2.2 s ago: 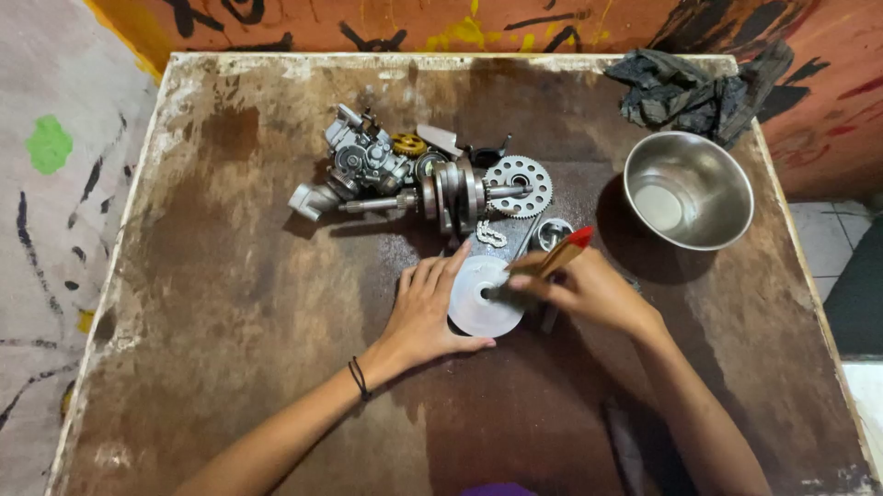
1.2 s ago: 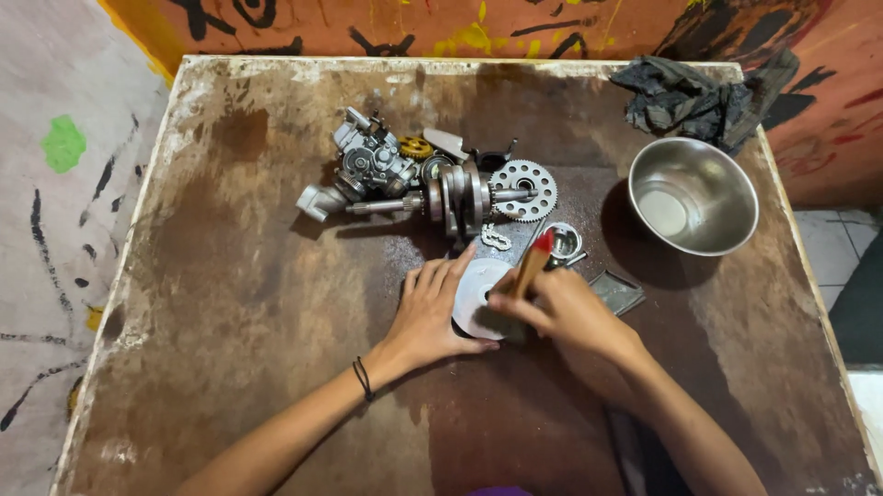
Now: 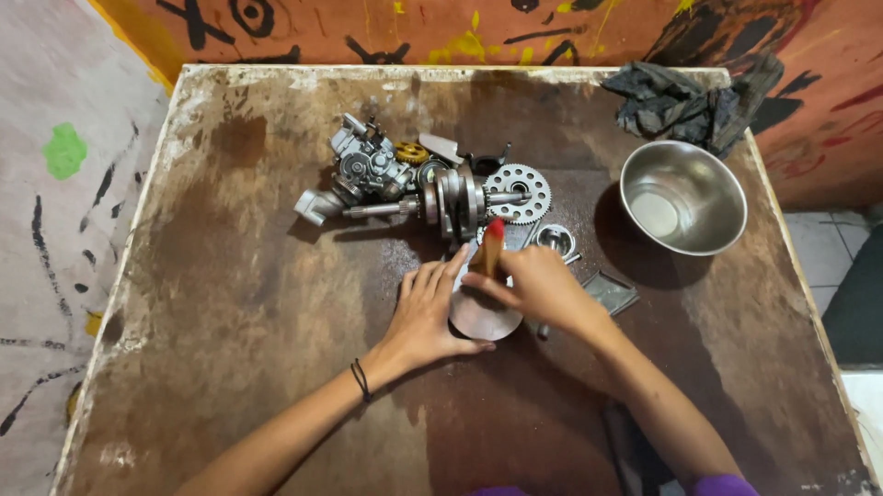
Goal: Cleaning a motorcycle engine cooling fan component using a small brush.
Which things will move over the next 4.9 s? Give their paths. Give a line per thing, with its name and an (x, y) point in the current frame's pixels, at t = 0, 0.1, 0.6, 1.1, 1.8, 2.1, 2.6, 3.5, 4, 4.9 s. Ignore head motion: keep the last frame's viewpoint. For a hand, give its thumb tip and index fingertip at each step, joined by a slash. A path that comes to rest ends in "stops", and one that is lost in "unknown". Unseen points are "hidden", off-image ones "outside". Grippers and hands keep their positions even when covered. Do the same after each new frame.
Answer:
wooden brush with red handle tip: (488, 259) (500, 232) (488, 247) (468, 285) (461, 317) (463, 324) (460, 301) (461, 318) (465, 279) (460, 313)
right hand: (470, 283)/(490, 273) (478, 252)/(502, 252) (467, 261)/(496, 261) (453, 304)/(475, 288) (457, 334)/(465, 317) (461, 336)/(458, 319) (467, 307)/(455, 287) (460, 343)/(459, 323) (452, 298)/(460, 284) (454, 331)/(464, 313)

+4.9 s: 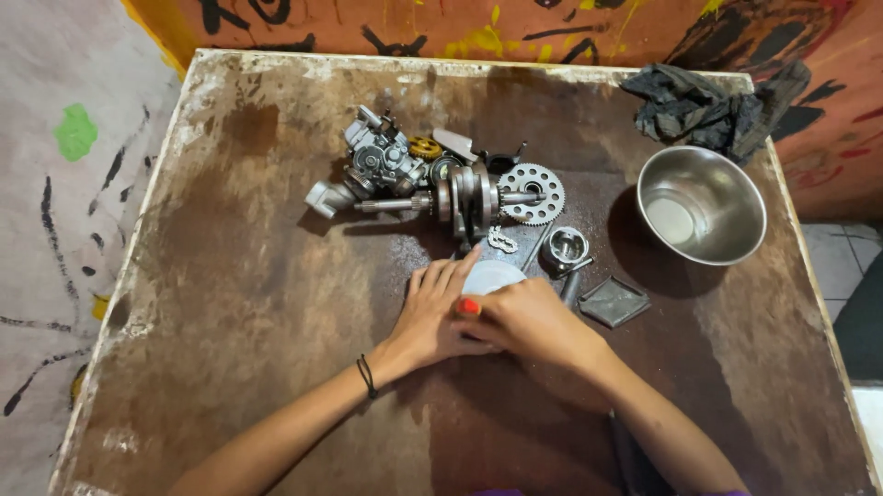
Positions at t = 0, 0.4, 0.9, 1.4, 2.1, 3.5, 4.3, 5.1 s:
wooden brush with red handle tip: (469, 311) (462, 316) (479, 268) (483, 286) (503, 270) (502, 261) (512, 237) (502, 255)
right hand: (463, 329)/(473, 312) (456, 339)/(454, 310) (470, 281)/(482, 264) (469, 307)/(481, 296) (481, 293)/(486, 279) (484, 291)/(481, 280) (490, 260)/(508, 249) (481, 287)/(481, 279)

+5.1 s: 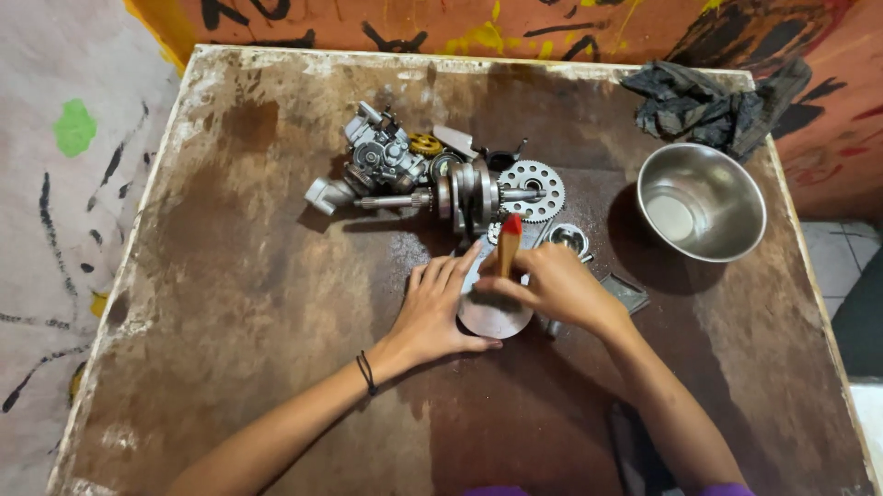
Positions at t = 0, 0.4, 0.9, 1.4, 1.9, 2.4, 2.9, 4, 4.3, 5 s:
wooden brush with red handle tip: (505, 254) (510, 239) (507, 253) (521, 228) (501, 263) (521, 229) (519, 258) (551, 305) (555, 293) (540, 302)
right hand: (484, 285)/(483, 277) (488, 260)/(506, 253) (484, 285)/(483, 272) (495, 253)/(509, 242) (482, 289)/(489, 274) (497, 254)/(512, 246) (498, 292)/(493, 277) (527, 322)/(522, 300) (531, 304)/(528, 287) (518, 308)/(519, 288)

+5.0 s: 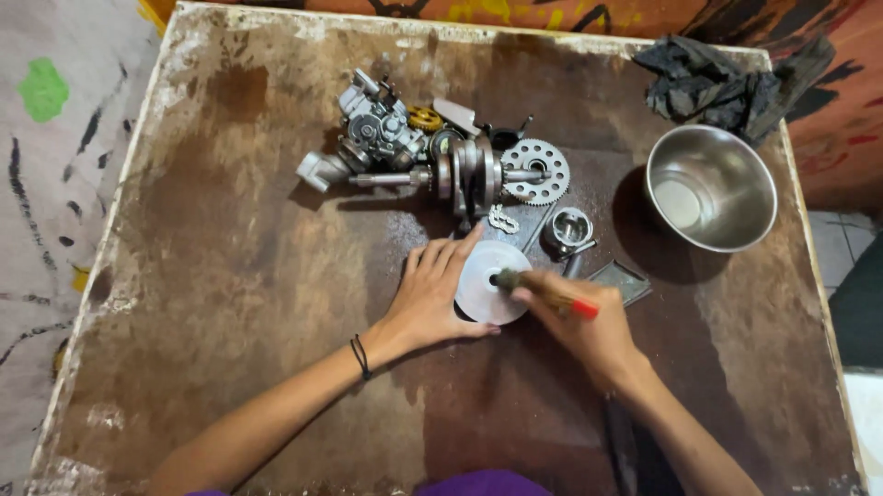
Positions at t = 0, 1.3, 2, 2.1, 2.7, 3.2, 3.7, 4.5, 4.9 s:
wooden brush with red handle tip: (544, 291) (479, 304) (478, 287) (462, 324) (465, 288) (478, 273) (491, 246) (508, 239) (514, 235)
left hand: (495, 337)/(475, 226) (487, 331)/(474, 226) (494, 334)/(473, 223) (471, 327)/(473, 227) (495, 339)/(470, 227) stops
right hand: (521, 296)/(523, 276) (473, 308)/(477, 289) (473, 292)/(475, 272) (461, 331)/(458, 310) (466, 299)/(464, 282) (461, 296)/(469, 278) (472, 264)/(481, 251) (484, 260)/(502, 248) (490, 256)/(511, 248)

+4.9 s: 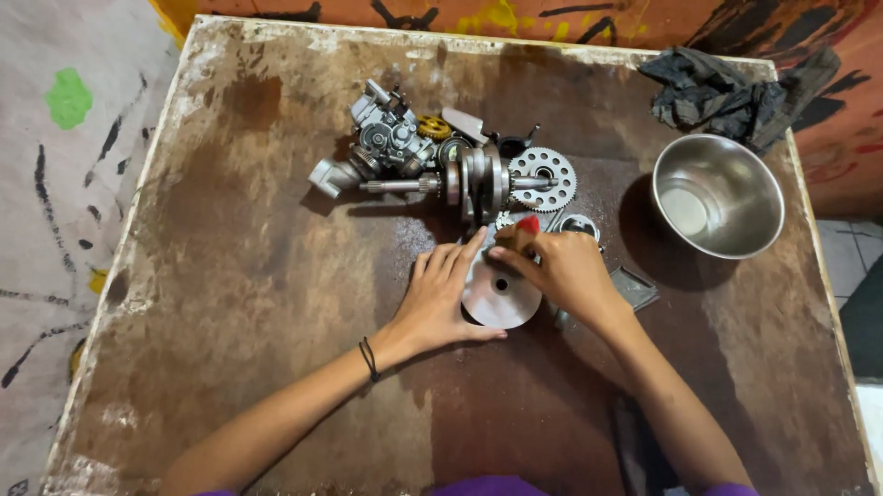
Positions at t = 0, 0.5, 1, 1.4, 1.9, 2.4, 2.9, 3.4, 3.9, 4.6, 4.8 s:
wooden brush with red handle tip: (521, 238) (520, 253) (536, 247) (537, 263) (555, 264) (534, 306) (523, 302) (510, 295) (520, 286) (530, 274) (513, 297)
right hand: (498, 259)/(518, 251) (498, 279)/(493, 267) (509, 266)/(514, 252) (516, 281)/(516, 268) (531, 277)/(532, 260) (513, 323)/(509, 302) (505, 315)/(500, 295) (494, 310)/(487, 292) (492, 304)/(492, 286) (500, 290)/(501, 274) (493, 318)/(491, 303)

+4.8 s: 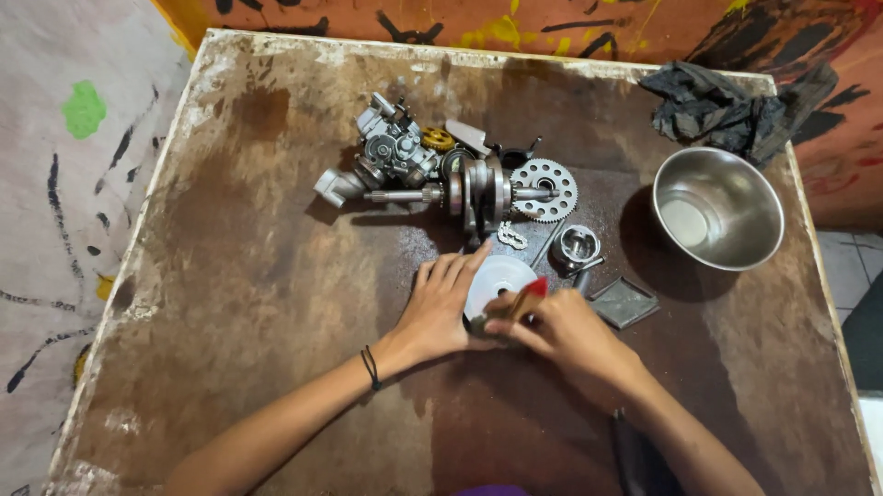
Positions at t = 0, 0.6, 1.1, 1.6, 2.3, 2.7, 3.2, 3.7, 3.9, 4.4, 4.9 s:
wooden brush with red handle tip: (515, 307) (542, 287) (546, 270) (544, 285) (539, 277) (534, 281) (520, 297) (503, 306) (549, 260) (525, 285) (503, 296)
right hand: (494, 328)/(492, 313) (512, 313)/(511, 299) (522, 290)/(518, 276) (518, 305)/(517, 286) (513, 294)/(514, 279) (513, 292)/(512, 274) (501, 312)/(487, 288) (482, 315)/(483, 295) (516, 266)/(522, 255) (494, 294)/(504, 278) (479, 310)/(485, 299)

